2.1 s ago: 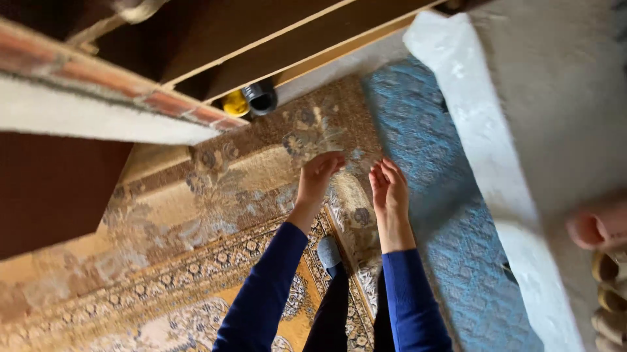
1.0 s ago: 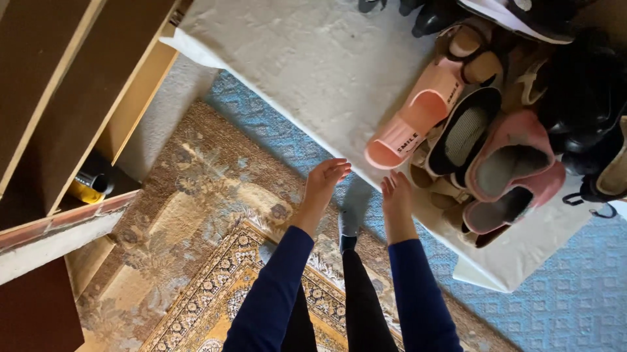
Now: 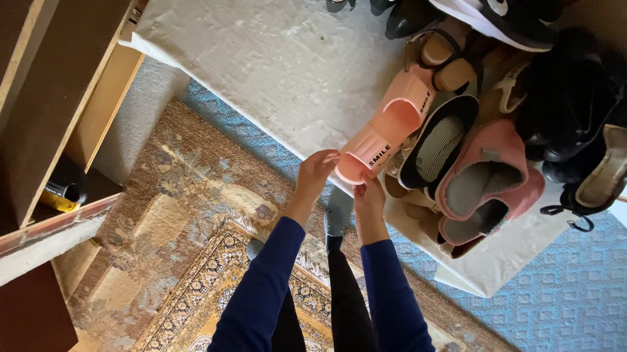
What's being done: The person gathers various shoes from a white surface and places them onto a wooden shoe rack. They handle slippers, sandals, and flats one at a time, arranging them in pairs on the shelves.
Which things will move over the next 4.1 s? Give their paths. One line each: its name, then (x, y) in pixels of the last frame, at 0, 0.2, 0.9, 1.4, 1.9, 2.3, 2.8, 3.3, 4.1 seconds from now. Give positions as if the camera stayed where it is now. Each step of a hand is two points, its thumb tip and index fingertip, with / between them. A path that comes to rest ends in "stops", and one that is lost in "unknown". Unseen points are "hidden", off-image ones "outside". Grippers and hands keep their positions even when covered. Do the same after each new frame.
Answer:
nested pair of pink SMILE slides: (388, 125) (389, 127) (329, 130) (212, 162) (138, 211) (104, 220) (101, 193) (105, 192) (88, 184)
left hand: (337, 162)/(337, 151) (357, 161)/(358, 143) (313, 161)/(312, 144) (217, 194)/(211, 181) (158, 236)/(152, 223) (126, 246)/(125, 234) (126, 239)/(127, 230) (118, 232)/(111, 225) (118, 234)/(109, 227)
right hand: (363, 173)/(369, 171) (363, 175)/(369, 173) (337, 187)/(345, 176) (264, 199)/(273, 185) (202, 228)/(208, 210) (169, 223)/(174, 208) (146, 199)/(151, 186) (123, 184)/(127, 172) (123, 191)/(131, 179)

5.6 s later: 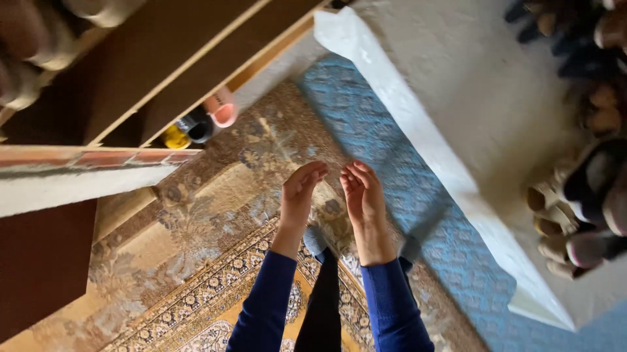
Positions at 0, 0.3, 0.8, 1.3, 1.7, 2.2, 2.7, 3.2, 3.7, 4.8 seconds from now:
pink fabric slipper with gray lining: (617, 203) (617, 203) (617, 203) (617, 203) (597, 199) (582, 207) (555, 173) (437, 103) (373, 19) outside
left hand: (318, 171)/(322, 162) (396, 170)/(399, 163) (536, 194)/(535, 186) (594, 215)/(586, 202) (570, 212)/(544, 198) (555, 199)/(544, 189) (517, 129)/(509, 124) (421, 71)/(399, 63) (343, 27)/(340, 18) outside
right hand: (353, 169)/(355, 163) (426, 179)/(429, 173) (543, 214)/(546, 207) (598, 247)/(599, 239) (586, 242)/(585, 235) (615, 232)/(593, 227) (597, 202)/(591, 198) (467, 157)/(469, 154) (396, 73)/(396, 65) outside

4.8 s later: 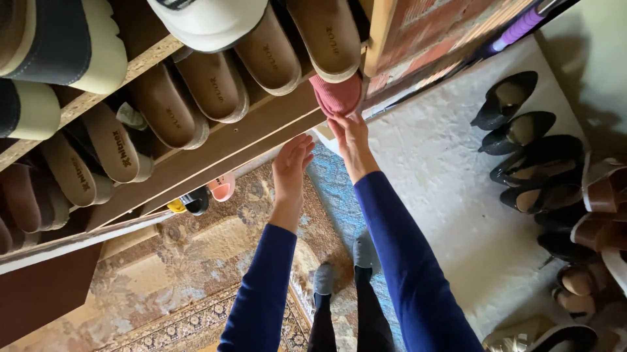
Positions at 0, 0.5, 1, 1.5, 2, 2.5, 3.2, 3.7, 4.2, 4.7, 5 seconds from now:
pink fabric slipper with gray lining: (336, 92) (361, 93) stops
pink fabric slipper with gray lining: outside outside outside outside outside outside outside outside outside (485, 313) (411, 243)
left hand: (302, 146)/(302, 135) (306, 148)/(308, 137) (360, 194)/(367, 186) (451, 300)/(453, 291) outside outside outside outside outside (466, 306)/(475, 290) (397, 243)/(389, 222)
right hand: (333, 111)/(346, 100) (344, 130)/(347, 127) (407, 208)/(406, 200) (465, 319)/(464, 310) outside outside outside outside outside (476, 328)/(478, 324) (419, 267)/(421, 257)

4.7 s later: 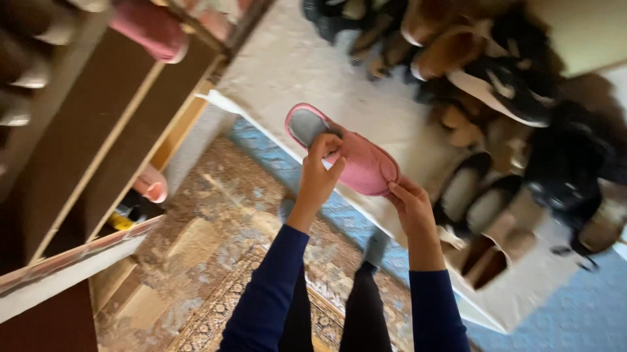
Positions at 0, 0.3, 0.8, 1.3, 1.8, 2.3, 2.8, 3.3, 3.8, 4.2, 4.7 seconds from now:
pink fabric slipper with gray lining: (344, 151) (261, 129) (171, 89) (175, 72) (172, 70) (164, 62) stops
black flat with striped insole: (462, 189) (462, 189) (462, 189) (462, 189) (462, 189) (462, 189) (462, 189) (462, 189) (462, 189) (498, 185) (491, 184)
left hand: (342, 160)/(340, 141) (261, 140)/(241, 125) (197, 134)/(183, 120) (200, 110)/(187, 100) (191, 99)/(180, 88) (191, 100)/(184, 90) (250, 106)/(258, 101) (385, 172)/(388, 166) (463, 209)/(452, 196) (473, 208)/(451, 190) (441, 204)/(437, 184)
right hand: (389, 184)/(389, 180) (321, 161)/(321, 153) (227, 120)/(229, 114) (212, 96)/(217, 89) (209, 93)/(207, 85) (220, 93)/(221, 90) (296, 117)/(294, 111) (418, 177)/(415, 170) (500, 211)/(499, 204) (519, 214)/(517, 206) (517, 181)/(520, 173)

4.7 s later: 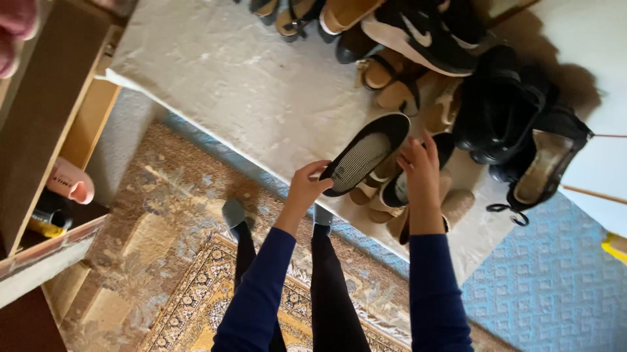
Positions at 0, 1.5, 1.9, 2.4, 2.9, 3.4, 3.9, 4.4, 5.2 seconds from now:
black flat with striped insole: (365, 154) (29, 150) outside outside outside stops
black flat with striped insole: (421, 168) (421, 168) (421, 168) (421, 168) (421, 168) (421, 168) (421, 168) (402, 173) (395, 183)
left hand: (333, 182)/(330, 159) (54, 213)/(61, 203) (19, 206)/(28, 193) (25, 194)/(33, 182) (18, 185)/(28, 173) (78, 154)/(86, 147) (264, 156)/(270, 153) (382, 185)/(371, 171) (358, 190)/(370, 180)
right hand: (413, 143)/(421, 133) (127, 168)/(133, 160) (74, 146)/(86, 139) (65, 124)/(77, 118) (83, 126)/(95, 120) (162, 139)/(171, 130) (314, 175)/(316, 165) (415, 195)/(418, 189) (435, 165)/(433, 163)

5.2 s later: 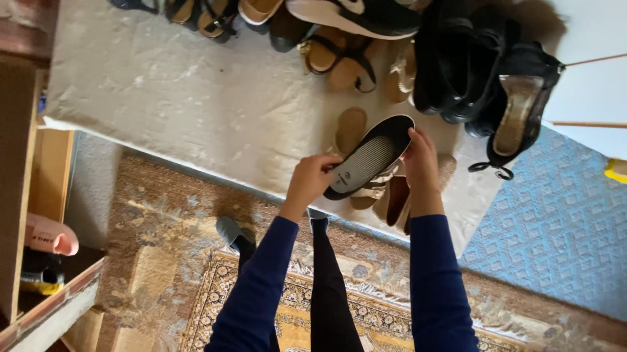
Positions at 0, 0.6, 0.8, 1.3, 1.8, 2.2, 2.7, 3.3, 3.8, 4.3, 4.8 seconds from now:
black flat with striped insole: (369, 157) (247, 152) (193, 167) (95, 200) outside outside outside outside outside outside hidden
left hand: (332, 173)/(343, 160) (203, 153)/(202, 145) (153, 184)/(147, 176) (58, 245)/(46, 242) (29, 267)/(14, 257) (11, 260)/(21, 247) outside outside/(7, 239) (125, 206)/(138, 194) (270, 180)/(278, 174) (357, 169)/(361, 163)
right hand: (409, 131)/(407, 129) (323, 143)/(322, 142) (281, 148)/(281, 148) (171, 186)/(169, 178) (67, 236)/(71, 217) (20, 240)/(31, 226) (24, 233)/(29, 221) (47, 225)/(51, 214) (174, 191)/(175, 183) (313, 182)/(312, 173) (389, 183)/(395, 177)

